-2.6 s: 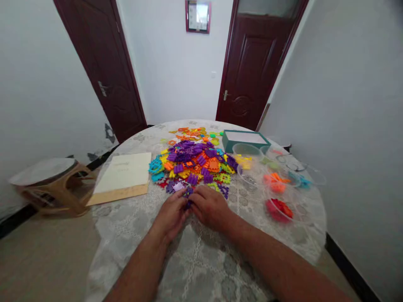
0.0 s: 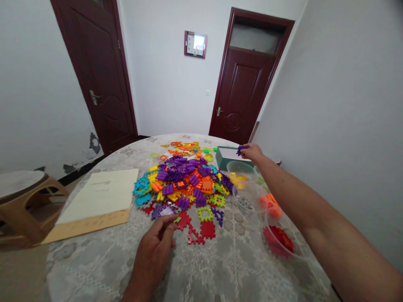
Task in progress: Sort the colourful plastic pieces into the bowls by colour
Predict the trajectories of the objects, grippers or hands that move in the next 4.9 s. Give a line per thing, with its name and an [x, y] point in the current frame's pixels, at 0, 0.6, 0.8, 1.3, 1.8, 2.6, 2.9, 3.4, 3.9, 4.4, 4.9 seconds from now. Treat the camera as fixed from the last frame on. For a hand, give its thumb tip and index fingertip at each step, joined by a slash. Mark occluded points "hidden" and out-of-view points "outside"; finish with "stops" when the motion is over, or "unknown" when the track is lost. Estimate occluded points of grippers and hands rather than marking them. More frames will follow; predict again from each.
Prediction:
purple triangular piece: [219, 216] [219, 216] [219, 216] [219, 216] [219, 216] [219, 216] [218, 213] [217, 215] [210, 223] [210, 215] [208, 214]
red triangular piece: [195, 237] [195, 237] [195, 237] [195, 237] [195, 237] [195, 237] [195, 237] [195, 237] [198, 243] [187, 233] [182, 226]
left hand: [176, 222]/[177, 218] [169, 220]/[170, 213] [169, 225]/[172, 211] [173, 223]/[175, 211] [175, 223]/[178, 215] [171, 223]/[174, 214] [172, 233]/[176, 221] [179, 240]/[182, 229] [194, 246]/[195, 245] [195, 236]/[193, 238] [192, 224]/[191, 221]
right hand: [238, 151]/[241, 147] [218, 168]/[216, 165] [207, 198]/[204, 197] [220, 171]/[217, 171] [274, 224]/[266, 208] [247, 245]/[238, 230] [219, 220]/[219, 214] [218, 217]/[216, 211] [211, 220]/[209, 210] [211, 217]/[206, 210] [211, 215]/[207, 210]

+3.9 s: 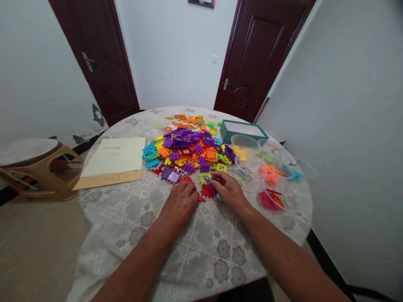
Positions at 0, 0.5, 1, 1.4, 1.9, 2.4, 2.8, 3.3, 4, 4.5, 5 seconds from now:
purple triangular piece: [212, 184] [213, 177] [212, 176] [213, 181] [202, 188] [197, 188] [207, 186] [218, 191] hidden hidden hidden
red triangular piece: [201, 198] [193, 189] [188, 183] [191, 183] [196, 185] [194, 187] [198, 189] [190, 185] [199, 183] [231, 201] hidden
left hand: [198, 200]/[198, 199] [200, 191]/[197, 193] [197, 181]/[196, 180] [200, 187]/[192, 179] [203, 193]/[202, 183] [201, 194]/[203, 188] [204, 191]/[201, 190] [197, 183]/[195, 181] [199, 190]/[199, 183] [210, 204]/[213, 199] [179, 173]/[178, 170]
right hand: [213, 181]/[212, 174] [214, 178]/[209, 173] [214, 177]/[211, 173] [214, 178]/[211, 174] [206, 188]/[202, 182] [205, 190]/[202, 182] [209, 185]/[205, 180] [221, 195]/[217, 195] [253, 143]/[247, 139] [242, 202]/[236, 199] [287, 190]/[282, 184]

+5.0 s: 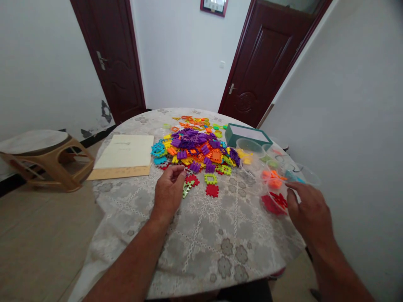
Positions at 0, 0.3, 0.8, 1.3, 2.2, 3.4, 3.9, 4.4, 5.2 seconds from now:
lime green triangular piece: [188, 189] [188, 189] [190, 185] [193, 186] [195, 184] [201, 183] [203, 186] [206, 186] [287, 148]
lime green square frame piece: [211, 179] [211, 179] [213, 178] [205, 181] [197, 182] [200, 182] [202, 185] [205, 186] [286, 148]
lime green plastic piece: [224, 169] [224, 169] [224, 169] [224, 169] [221, 169] [220, 172] [203, 186] [204, 185] [284, 149]
left hand: [187, 171]/[185, 169] [188, 179]/[189, 175] [188, 191]/[188, 183] [193, 185]/[195, 180] [196, 184]/[198, 179] [201, 184]/[198, 174] [199, 183]/[199, 176] [203, 189]/[202, 173] [204, 193]/[204, 190]
right hand: [289, 193]/[284, 186] [226, 192]/[220, 185] [215, 184]/[214, 183] [209, 190]/[208, 183] [228, 177]/[223, 166] [222, 179]/[226, 172] [205, 196]/[203, 181] [210, 189]/[207, 181] [287, 150]/[288, 149]

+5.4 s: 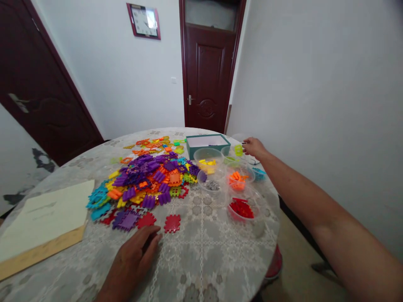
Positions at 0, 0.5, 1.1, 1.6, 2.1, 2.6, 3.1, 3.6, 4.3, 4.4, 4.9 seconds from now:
red square piece: [172, 223] [172, 223] [172, 223] [172, 223] [174, 225] [178, 221] [183, 219] [182, 224] hidden hidden hidden
red square piece: [146, 221] [146, 221] [146, 221] [146, 221] [153, 222] [156, 219] [165, 220] [175, 230] hidden hidden hidden
left hand: [159, 238]/[159, 231] [162, 242]/[162, 233] [157, 236]/[156, 219] [158, 236]/[157, 221] [156, 233]/[153, 219] [156, 224]/[157, 220] [169, 228]/[161, 210] [183, 235]/[179, 221] [133, 226]/[131, 217] [131, 226]/[126, 215] [140, 211]/[126, 201]
right hand: [243, 147]/[243, 144] [218, 217]/[205, 204] [189, 268]/[178, 248] [184, 250]/[175, 231] [173, 232]/[173, 216] [179, 227]/[175, 212] [185, 218]/[180, 214] [182, 224]/[176, 217] [219, 205]/[212, 197] [192, 220]/[184, 207] [168, 187]/[175, 178]

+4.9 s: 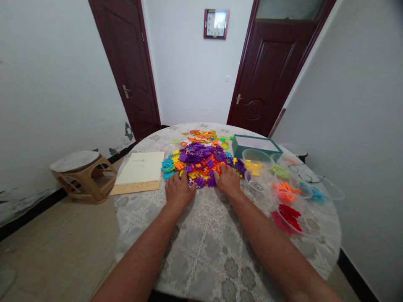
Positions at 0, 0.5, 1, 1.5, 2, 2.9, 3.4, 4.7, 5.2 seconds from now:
bunch of mixed colourful pieces: [201, 176] [200, 177] [204, 196] [215, 194] [216, 196] hidden hidden hidden hidden
bunch of orange square pieces: hidden hidden hidden hidden hidden [216, 201] [193, 189] [198, 191] [206, 195]
left hand: [194, 182]/[186, 172] [203, 190]/[196, 179] [207, 221]/[201, 208] [216, 216]/[213, 198] [213, 221]/[215, 205] [218, 208]/[219, 195] [194, 191]/[189, 187] [191, 191]/[196, 184] [194, 193]/[203, 184]
right hand: [216, 172]/[222, 167] [207, 184]/[209, 174] [219, 210]/[215, 202] [230, 198]/[227, 196] [236, 194]/[235, 200] [223, 202]/[219, 199] [237, 199]/[232, 194] [231, 199]/[230, 193] [226, 196]/[224, 194]

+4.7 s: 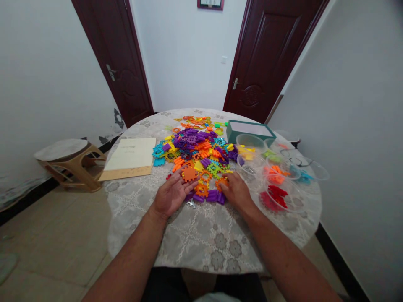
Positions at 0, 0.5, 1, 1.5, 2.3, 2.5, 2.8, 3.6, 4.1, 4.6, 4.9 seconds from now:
bunch of orange square pieces: [188, 174] [197, 179] [202, 180] [188, 178] [187, 177] [195, 181] [190, 180] [183, 177] [188, 178] [193, 181] [200, 180]
left hand: [181, 175]/[187, 168] [183, 177]/[194, 168] [187, 179]/[196, 170] [191, 184]/[188, 168] [191, 184]/[187, 169] [196, 187]/[194, 170] [193, 183]/[191, 169] [182, 180]/[181, 168] [189, 186]/[189, 168] [194, 190]/[191, 168] [197, 188]/[192, 168]
right hand: [222, 182]/[222, 177] [216, 179]/[214, 178] [208, 187]/[201, 182] [216, 183]/[210, 176] [215, 180]/[215, 172] [206, 183]/[204, 175] [198, 177]/[195, 172] [209, 181]/[207, 181] [199, 187]/[195, 183] [197, 186]/[194, 173] [201, 183]/[197, 172]

